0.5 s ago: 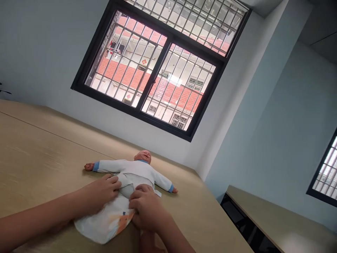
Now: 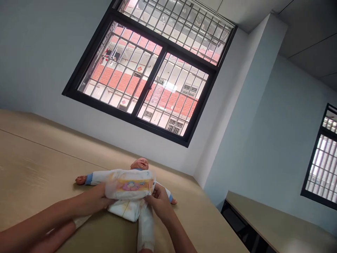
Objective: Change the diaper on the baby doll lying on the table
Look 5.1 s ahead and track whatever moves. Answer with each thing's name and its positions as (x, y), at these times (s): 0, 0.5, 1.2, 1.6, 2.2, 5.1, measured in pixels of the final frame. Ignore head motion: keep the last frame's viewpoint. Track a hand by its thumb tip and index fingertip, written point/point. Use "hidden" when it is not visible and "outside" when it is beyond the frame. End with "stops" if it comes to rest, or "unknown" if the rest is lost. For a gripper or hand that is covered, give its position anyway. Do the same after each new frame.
white printed diaper: (128, 197) (129, 196) (129, 196) (126, 206) (128, 202) (128, 202)
right hand: (142, 195)/(142, 189) (144, 189)/(142, 186) (149, 185)/(150, 187) (150, 186)/(152, 185) (154, 195)/(155, 196) (151, 210)/(154, 205)

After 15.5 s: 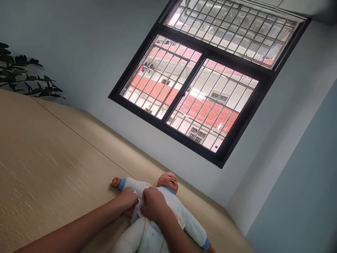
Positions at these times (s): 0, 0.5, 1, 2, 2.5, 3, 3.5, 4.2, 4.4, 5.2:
white printed diaper: (153, 233) (153, 236) (150, 236) (163, 246) (163, 244) (161, 241) (161, 240) (156, 243) (161, 239) (162, 239)
right hand: (145, 208)/(144, 201) (145, 210)/(144, 202) (147, 195)/(144, 196) (187, 200)/(189, 214) (178, 218)/(184, 235) (180, 222)/(185, 240) (179, 222)/(185, 241) (185, 225)/(186, 239) (186, 231)/(181, 229) (194, 250)/outside

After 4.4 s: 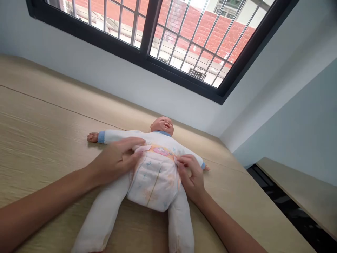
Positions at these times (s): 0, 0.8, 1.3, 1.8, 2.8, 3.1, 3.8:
left hand: (142, 152)/(146, 144) (140, 160)/(136, 162) (146, 153)/(148, 154) (146, 152)/(147, 150) (141, 160)/(141, 161) (142, 167)/(142, 169) unknown
right hand: (181, 164)/(177, 163) (189, 180)/(184, 182) (179, 199)/(174, 172) (187, 179)/(175, 169) (185, 188)/(180, 188) (179, 205)/(172, 196) (181, 198)/(180, 188)

